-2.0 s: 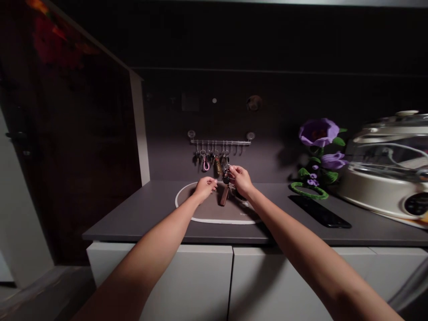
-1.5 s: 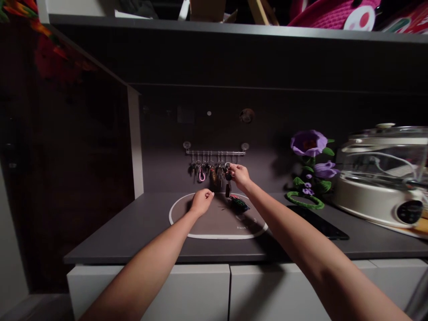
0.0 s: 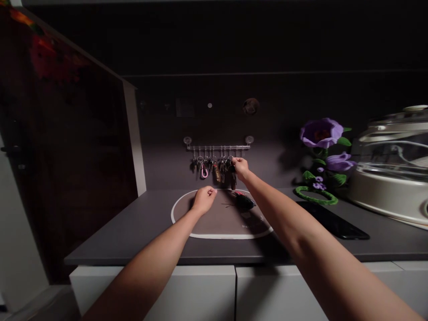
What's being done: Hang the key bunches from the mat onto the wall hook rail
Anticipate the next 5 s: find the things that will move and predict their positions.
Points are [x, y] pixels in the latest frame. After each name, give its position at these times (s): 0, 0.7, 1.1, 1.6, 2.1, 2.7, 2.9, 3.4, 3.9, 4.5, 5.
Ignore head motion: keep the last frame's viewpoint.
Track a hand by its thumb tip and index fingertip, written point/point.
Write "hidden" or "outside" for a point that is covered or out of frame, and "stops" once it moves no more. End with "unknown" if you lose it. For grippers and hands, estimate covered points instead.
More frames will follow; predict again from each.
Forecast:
key bunch with black and green fob: [244, 202] [244, 202] [244, 202] [244, 202] [244, 202] [241, 201] [240, 199] [238, 196] [238, 191] stops
left hand: [216, 191]/[216, 195] [221, 191]/[223, 191] [235, 194]/[236, 195] [240, 191]/[235, 198] [239, 194]/[235, 198] [234, 190]/[232, 196] [234, 188]/[232, 194] [236, 182]/[236, 187] [236, 175]/[237, 179] [237, 175]/[240, 176] [235, 178]/[236, 179]
right hand: [230, 156]/[232, 161] [238, 168]/[239, 167] [249, 187]/[248, 184] [250, 190]/[247, 189] [250, 190]/[246, 189] [249, 191]/[245, 189] [248, 191]/[244, 190] [248, 190]/[244, 189] [246, 186]/[243, 187] [243, 188]/[242, 185] [246, 185]/[244, 185]

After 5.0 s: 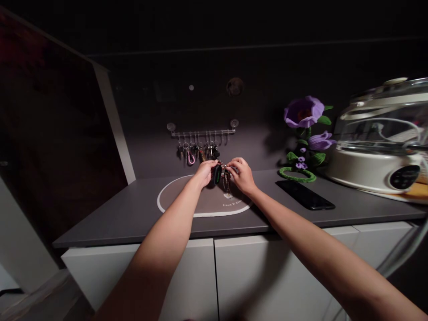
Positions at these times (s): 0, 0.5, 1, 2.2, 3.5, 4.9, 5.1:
key bunch with black and green fob: [221, 175] [227, 176] [227, 168] [222, 151] [222, 155] stops
left hand: [219, 161]/[219, 162] [223, 166]/[225, 165] [221, 159]/[222, 162] [210, 160]/[213, 161] [215, 171]/[218, 171] [219, 176]/[219, 175] [219, 173]/[219, 173]
right hand: [228, 167]/[227, 167] [230, 161]/[231, 165] [228, 152]/[230, 157] [227, 139]/[228, 140] [230, 163]/[229, 162] [224, 171]/[225, 175] [225, 167]/[224, 172]

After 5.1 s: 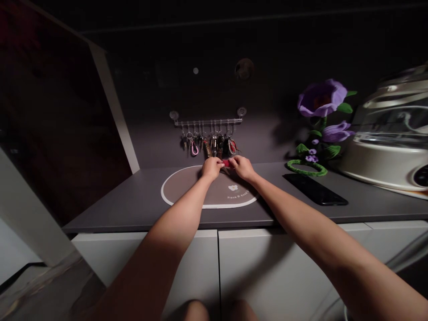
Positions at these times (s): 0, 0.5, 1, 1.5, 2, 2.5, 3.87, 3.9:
keys with red tag: [226, 163] [229, 162] [226, 164] [225, 162] [226, 159] [235, 142] stops
left hand: [224, 165]/[224, 164] [223, 161]/[225, 161] [223, 156]/[224, 156] [223, 155]/[225, 154] [227, 153]/[227, 152] [224, 155]/[225, 157] [221, 154]/[219, 152] [222, 154]/[218, 151]
right hand: [230, 159]/[229, 164] [234, 156]/[233, 160] [227, 160]/[228, 164] [227, 156]/[227, 156] [228, 154]/[230, 155] [236, 135]/[238, 136] [238, 140]/[239, 137] [237, 141]/[239, 137]

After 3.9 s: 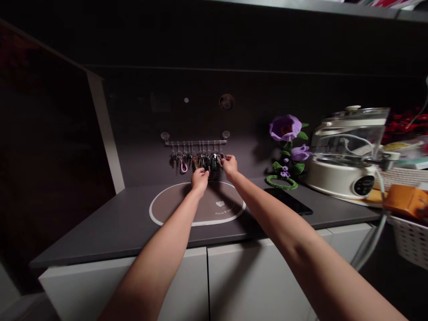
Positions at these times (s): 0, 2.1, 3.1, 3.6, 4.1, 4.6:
key bunch with brown leather strap: hidden [205, 168] [202, 165] [200, 171] [198, 179] [199, 201]
key bunch with black and green fob: [215, 164] [215, 164] hidden hidden hidden [210, 192]
keys with red tag: [221, 162] [217, 155] hidden hidden hidden [212, 175]
key bunch with pink loop: [184, 165] [184, 165] [188, 153] [188, 160] [188, 168] [178, 194]
small key bunch with black key: [174, 161] [177, 160] hidden hidden hidden [169, 179]
key bunch with tan charm: [195, 164] [195, 164] [197, 158] [194, 166] [191, 174] [181, 199]
silver key bunch: [202, 161] [202, 161] [201, 153] [199, 159] [196, 167] [190, 194]
left hand: [209, 171]/[205, 168] [183, 152]/[183, 154] [178, 145]/[192, 147] unknown
right hand: [222, 159]/[224, 156] [212, 152]/[213, 157] unknown

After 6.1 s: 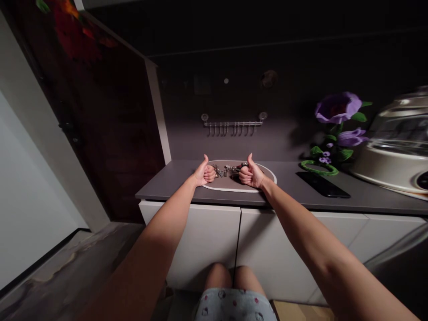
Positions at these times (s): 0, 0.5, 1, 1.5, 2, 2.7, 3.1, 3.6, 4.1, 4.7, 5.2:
key bunch with pink loop: [209, 172] [209, 172] [209, 172] [209, 172] [211, 172] [209, 169] [208, 168] [208, 162] [209, 142] stops
left hand: [204, 153]/[204, 171] [208, 147]/[205, 154] [203, 161]/[203, 162] [202, 170]/[201, 171] [203, 166]/[202, 169] [204, 159]/[202, 161] [204, 158]/[203, 159] [201, 154]/[202, 158] [201, 157]/[203, 161] stops
right hand: [251, 154]/[251, 172] [221, 150]/[222, 157] [211, 158]/[209, 158] [210, 164]/[209, 165] [210, 164]/[208, 165] [206, 160]/[207, 161] [205, 159]/[206, 159] [208, 150]/[209, 152] [212, 134]/[212, 134] [212, 133]/[212, 132] [211, 136]/[211, 136]

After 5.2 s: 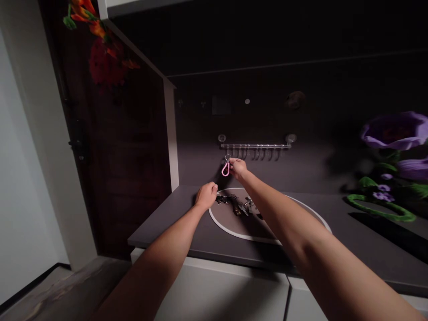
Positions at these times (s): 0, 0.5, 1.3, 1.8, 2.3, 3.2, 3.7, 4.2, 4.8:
small key bunch with black key: [221, 199] [221, 199] [221, 199] [221, 200] [221, 198] [222, 196] [225, 195] [234, 183] [235, 162]
left hand: [216, 186]/[217, 191] [215, 186]/[217, 191] [215, 193]/[216, 195] [218, 193]/[219, 195] [222, 190]/[222, 191] [223, 186]/[223, 187] [221, 185]/[222, 187] [223, 190]/[225, 194] [225, 191]/[226, 196]
right hand: [228, 160]/[229, 160] [230, 164]/[231, 160] [228, 197]/[224, 196] [226, 198]/[224, 197] [226, 197]/[224, 193] [224, 189]/[226, 190] [226, 187]/[228, 188] [233, 175]/[236, 178] [236, 156]/[237, 156]

